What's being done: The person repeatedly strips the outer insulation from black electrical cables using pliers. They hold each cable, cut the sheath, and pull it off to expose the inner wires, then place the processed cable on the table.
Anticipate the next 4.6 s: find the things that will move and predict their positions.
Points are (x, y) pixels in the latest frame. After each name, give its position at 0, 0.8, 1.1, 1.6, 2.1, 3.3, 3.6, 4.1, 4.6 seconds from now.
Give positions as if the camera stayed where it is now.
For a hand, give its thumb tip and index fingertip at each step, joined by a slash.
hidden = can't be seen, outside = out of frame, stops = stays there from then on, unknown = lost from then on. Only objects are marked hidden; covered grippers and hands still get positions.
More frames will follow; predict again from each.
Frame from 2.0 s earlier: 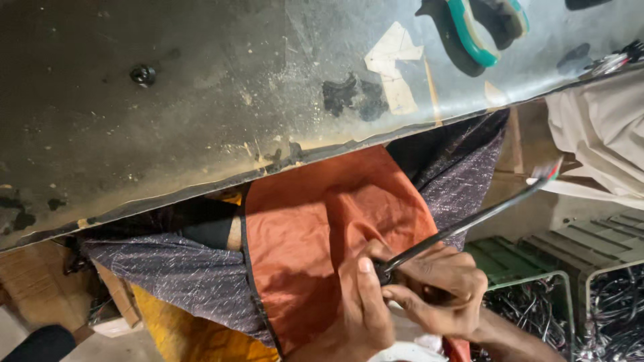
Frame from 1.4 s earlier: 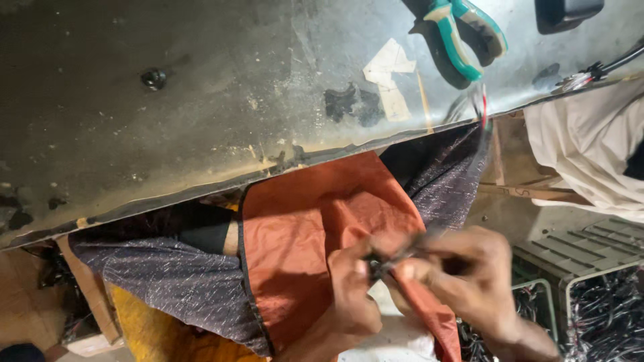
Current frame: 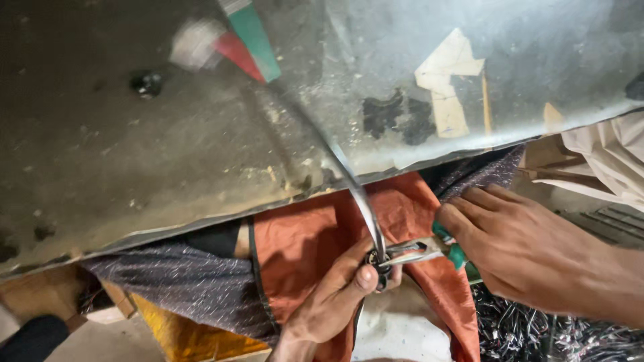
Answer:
teal-handled needle-nose pliers: (443, 246) (425, 288) (445, 291) outside outside (513, 2) stops
black cable with key switch: (352, 186) (414, 263) (423, 292) hidden hidden hidden hidden hidden hidden
black cable with key switch: hidden hidden hidden hidden hidden outside outside (234, 244) (425, 203)
left hand: (369, 272)/(404, 254) (425, 350)/(406, 333) (426, 322)/(417, 311) unknown
right hand: (478, 242)/(452, 211) (457, 291)/(439, 253) (464, 296)/(448, 258) (490, 49)/outside (547, 39)/outside outside outside (329, 313)/(330, 329) (492, 328)/(446, 307)

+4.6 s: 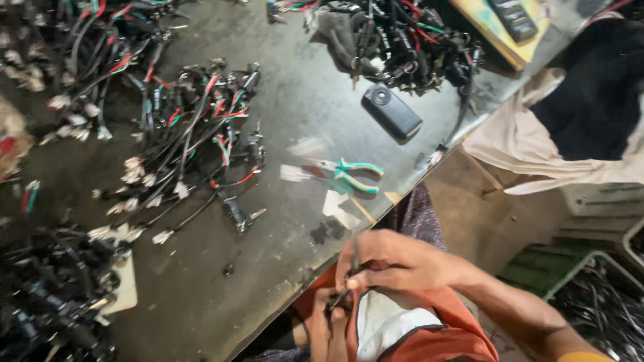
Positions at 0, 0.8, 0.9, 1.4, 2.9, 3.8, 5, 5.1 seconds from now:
teal-handled needle-nose pliers: (344, 172) (344, 172) (344, 172) (344, 172) (411, 271) (408, 299) (341, 172) (341, 175)
black cable with key switch: (354, 261) (317, 250) (316, 242) (329, 277) (360, 273) (351, 258) hidden hidden
black cable with key switch: (231, 208) (231, 208) (231, 208) (231, 208) (231, 208) (231, 208) (231, 208) (217, 195)
left hand: (345, 307)/(346, 292) (331, 282)/(325, 272) (329, 282)/(324, 272) (313, 282)/(313, 271) (352, 304)/(367, 294) (395, 316)/(392, 317) (250, 206)/(210, 216) (247, 182)/(223, 183)
right hand: (344, 289)/(340, 292) (347, 314)/(344, 303) (343, 316)/(335, 307) (330, 336)/(327, 326) (418, 256)/(402, 244) (434, 296)/(405, 280) (341, 187)/(343, 159) (338, 186)/(341, 158)

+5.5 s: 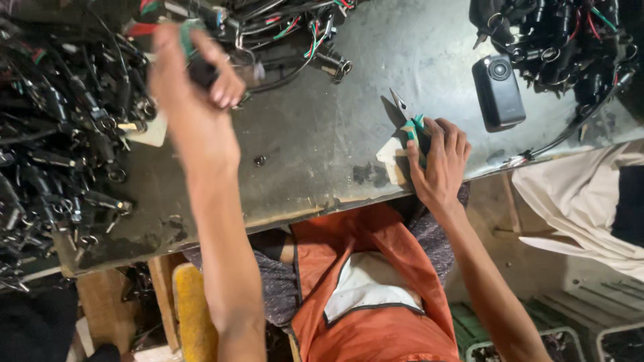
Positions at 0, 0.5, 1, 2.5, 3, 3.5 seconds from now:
black cable with key switch: (201, 68) (463, 261) (574, 272) hidden hidden hidden
black cable with key switch: hidden (249, 127) (249, 127) (374, 164) (308, 59) hidden
left hand: (177, 36)/(209, 53) (427, 255)/(438, 266) (290, 153)/(272, 131) (355, 225)/(352, 199) (317, 194)/(290, 163) (296, 196)/(275, 171)
right hand: (412, 137)/(429, 111) (515, 232)/(478, 237) (559, 273)/(544, 271) (429, 178)/(409, 210) (272, 166)/(287, 131) (467, 254)/(458, 221)

